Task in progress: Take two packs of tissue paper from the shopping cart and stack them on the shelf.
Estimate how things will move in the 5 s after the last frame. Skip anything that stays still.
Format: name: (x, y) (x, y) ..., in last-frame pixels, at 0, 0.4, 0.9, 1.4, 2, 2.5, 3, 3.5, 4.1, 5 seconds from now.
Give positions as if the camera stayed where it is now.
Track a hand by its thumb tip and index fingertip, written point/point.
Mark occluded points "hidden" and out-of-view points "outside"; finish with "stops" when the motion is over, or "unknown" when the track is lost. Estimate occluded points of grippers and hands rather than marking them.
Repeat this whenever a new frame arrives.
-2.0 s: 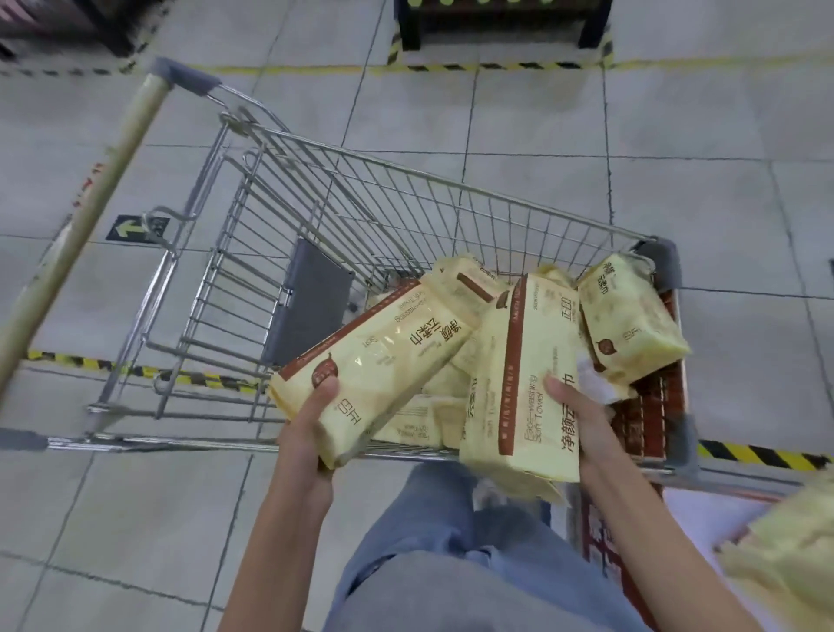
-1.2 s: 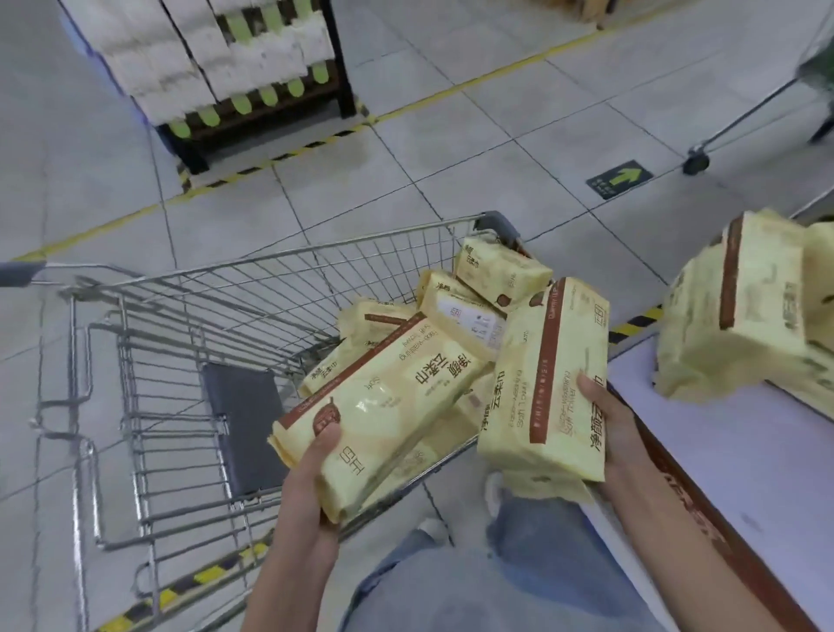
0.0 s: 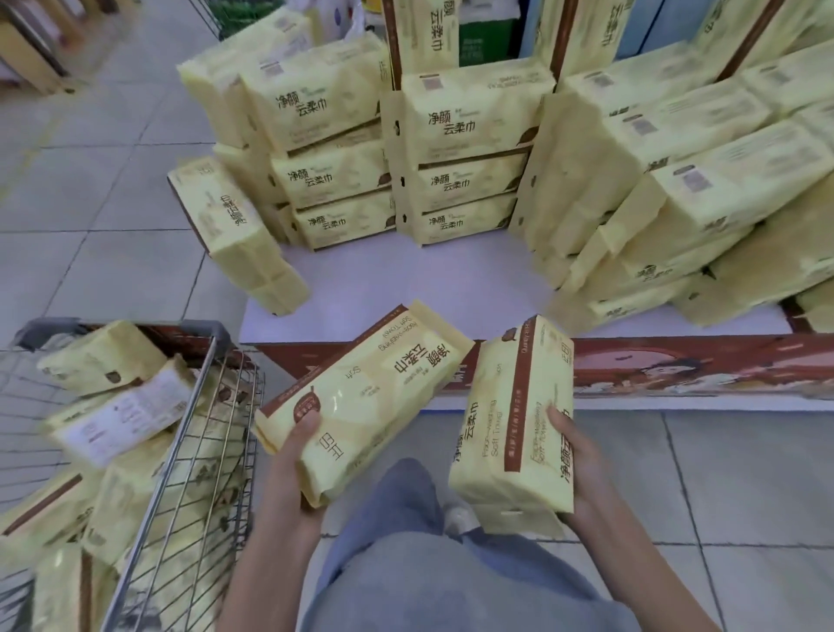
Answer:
yellow tissue pack: (517, 420) (479, 308) (468, 255) (462, 261) (466, 274) (460, 277) (459, 287) (470, 243) (470, 213) (477, 220)
yellow tissue pack: (365, 397) (344, 362) (330, 286) (335, 286) (338, 281) (338, 279) (340, 281) (340, 270) (346, 275) (347, 269)
left hand: (323, 417)/(326, 398) (309, 364)/(313, 357) (301, 275)/(303, 274) (309, 274)/(308, 272) (312, 268)/(310, 264) (316, 269)/(312, 264) (321, 268)/(316, 267) (320, 258)/(313, 257) (324, 259)/(321, 266) (317, 256)/(318, 259)
right hand: (532, 413)/(502, 406) (490, 310)/(470, 313) (452, 266)/(452, 276) (483, 219)/(501, 259) (492, 274)/(502, 298) (467, 286)/(510, 251) (459, 306)/(454, 297) (461, 279)/(460, 229) (464, 252)/(490, 230) (477, 219)/(495, 245)

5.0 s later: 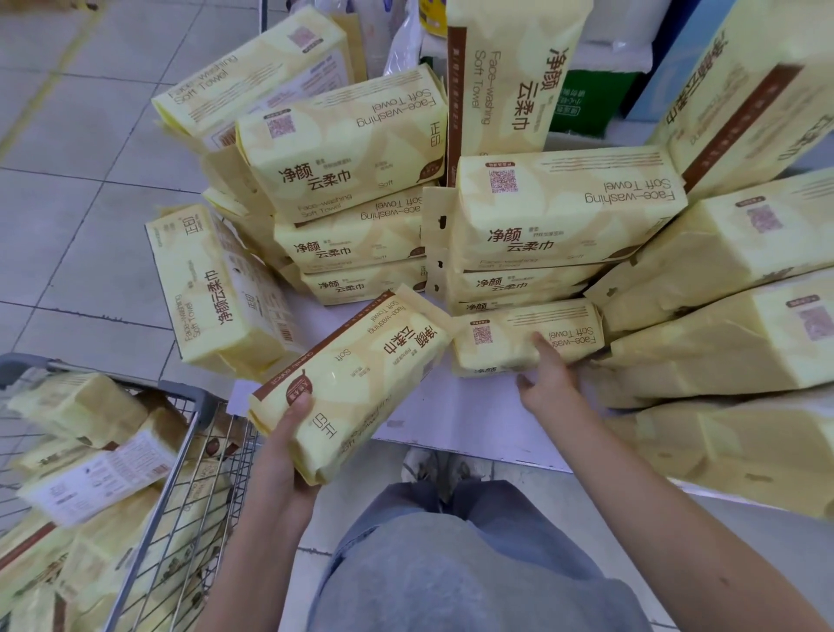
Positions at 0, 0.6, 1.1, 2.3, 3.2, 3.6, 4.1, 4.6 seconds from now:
yellow tissue pack: (528, 336) (539, 360) (539, 360) (539, 360) (539, 360) (539, 360) (539, 360) hidden
yellow tissue pack: (354, 381) (432, 387) (490, 381) (539, 316) (517, 317) (517, 317) hidden hidden
left hand: (313, 399)/(317, 379) (349, 425)/(369, 414) (455, 340)/(421, 327) (488, 327)/(475, 326) (423, 586)/(401, 555) outside outside outside
right hand: (527, 329)/(542, 352) (425, 379)/(466, 355) (459, 409)/(483, 310) (545, 324)/(632, 324) (503, 532)/(492, 482) outside/(391, 608) outside outside/(143, 596)

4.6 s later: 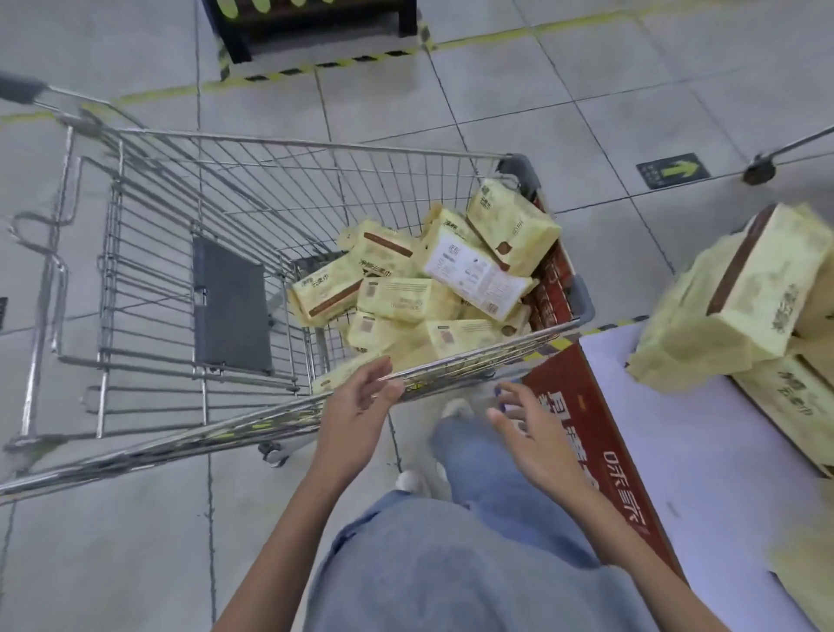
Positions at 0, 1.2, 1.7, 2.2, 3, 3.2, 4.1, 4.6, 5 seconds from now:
yellow tissue pack: (513, 225) (501, 216) (499, 226) (508, 218) (542, 288) (560, 361) outside outside outside
yellow tissue pack with white label: (476, 272) (468, 273) (463, 271) (446, 252) (388, 292) (403, 321) outside outside outside
left hand: (396, 381)/(393, 357) (468, 241)/(450, 291) (466, 237)/(443, 294) (446, 228)/(435, 276) (358, 280)/(370, 284) (378, 301)/(392, 302) (713, 585)/(701, 573) outside/(822, 627) outside
right hand: (486, 409)/(492, 382) (492, 224)/(526, 199) (478, 230)/(519, 213) (493, 226)/(524, 195) (515, 305)/(582, 251) (524, 383)/(614, 334) outside outside outside

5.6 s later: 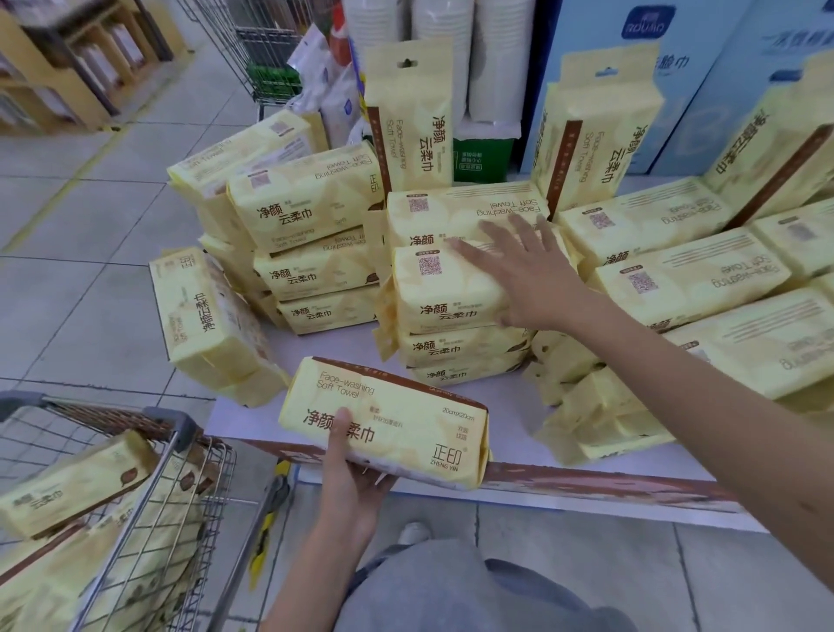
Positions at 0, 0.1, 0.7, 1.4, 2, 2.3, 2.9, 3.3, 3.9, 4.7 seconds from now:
yellow tissue pack with white label: (386, 421) (386, 420) (427, 418) (445, 401) (472, 392) (477, 392) (478, 404) stops
left hand: (349, 413)/(369, 404) (349, 414)/(368, 404) (385, 419)/(393, 393) (412, 417)/(393, 389) (443, 435)/(411, 389) (448, 436)/(416, 392) (432, 509)/(400, 490) outside outside outside
right hand: (494, 317)/(455, 231) (482, 321)/(468, 230) (482, 404)/(468, 413) (495, 364)/(509, 375) (503, 385)/(504, 400) (511, 382)/(511, 397) (482, 496)/(480, 474) (451, 591)/(433, 537) outside/(207, 622) (13, 539)/(9, 520)

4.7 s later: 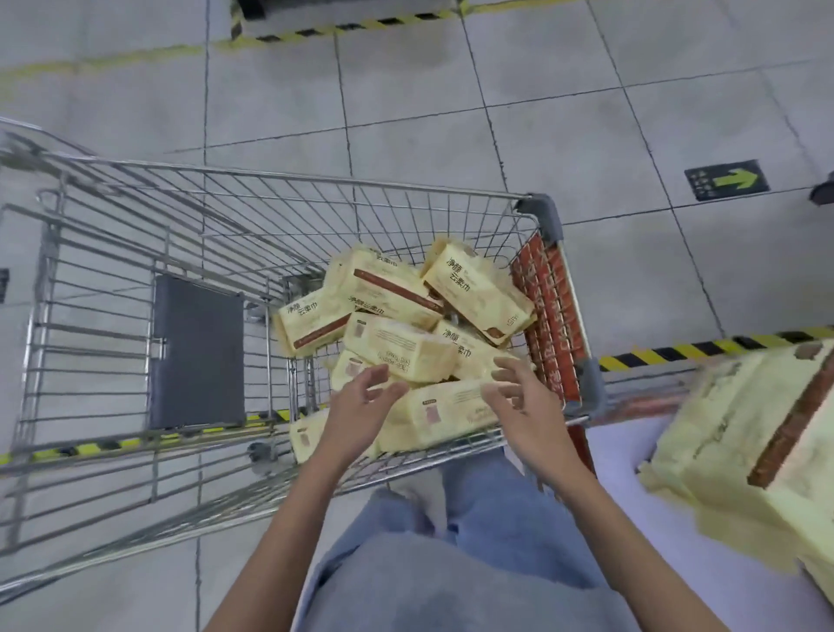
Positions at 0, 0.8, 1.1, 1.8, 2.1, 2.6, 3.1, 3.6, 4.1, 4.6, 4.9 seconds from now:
yellow tissue pack: (478, 289) (468, 290) (474, 291) (518, 289) (516, 297) (511, 389) outside outside outside outside outside
yellow tissue pack: (440, 413) (443, 414) (439, 410) (402, 353) (373, 335) (330, 357) (499, 504) outside outside outside outside
left hand: (406, 378)/(391, 361) (449, 415)/(419, 406) (446, 410)/(425, 404) (397, 371)/(397, 372) (352, 349)/(372, 353) (308, 370)/(328, 374) (445, 529)/(471, 494) outside outside outside outside
right hand: (480, 383)/(488, 357) (470, 312)/(494, 269) (472, 315)/(498, 273) (502, 311)/(539, 280) (501, 324)/(540, 289) (474, 419)/(539, 389) outside outside outside outside outside

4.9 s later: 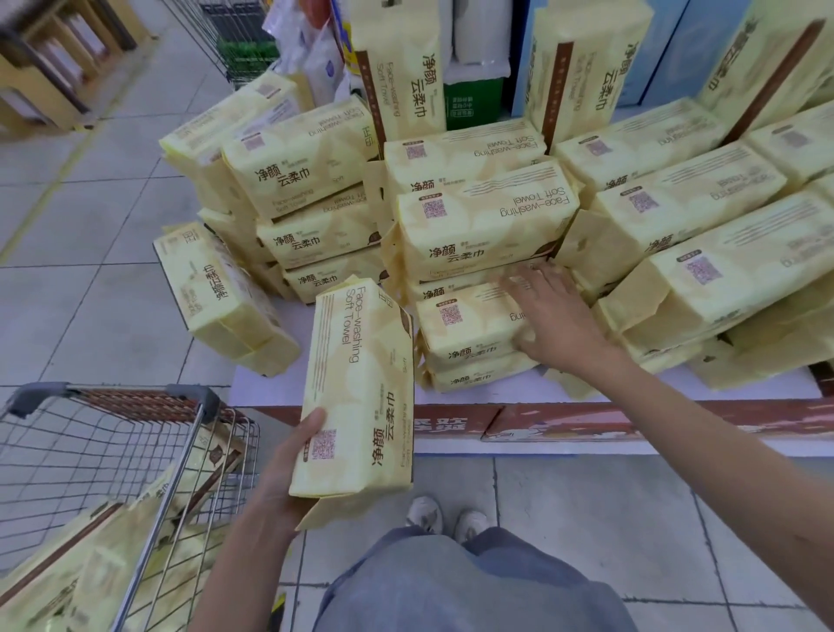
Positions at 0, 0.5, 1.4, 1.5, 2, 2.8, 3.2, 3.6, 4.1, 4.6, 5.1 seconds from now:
yellow tissue pack: (482, 322) (488, 344) (488, 344) (488, 344) (488, 344) (488, 344) (488, 344) hidden hidden hidden hidden
yellow tissue pack: (357, 394) (401, 327) (516, 265) (518, 266) (517, 271) (506, 288) hidden hidden hidden hidden hidden
yellow tissue pack: (55, 565) (55, 565) (55, 565) (55, 565) (55, 565) (55, 565) (55, 565) (55, 565) (55, 565) (55, 565) (41, 583)
yellow tissue pack: (100, 576) (100, 576) (100, 576) (100, 576) (100, 576) (100, 576) (100, 576) (100, 576) (100, 576) (100, 576) (119, 567)
left hand: (342, 413)/(368, 414) (363, 366)/(392, 352) (471, 314)/(433, 282) (473, 312)/(431, 282) (474, 310)/(431, 288) outside outside outside outside (80, 557)/(129, 569) (102, 543)/(142, 587)
right hand: (512, 340)/(500, 271) (451, 261)/(462, 257) (561, 246)/(562, 280) (557, 252)/(567, 286) (539, 271)/(556, 282) (472, 567)/(444, 518) outside/(271, 589) outside/(134, 593) outside (44, 559)/(35, 531) (65, 575)/(52, 550)

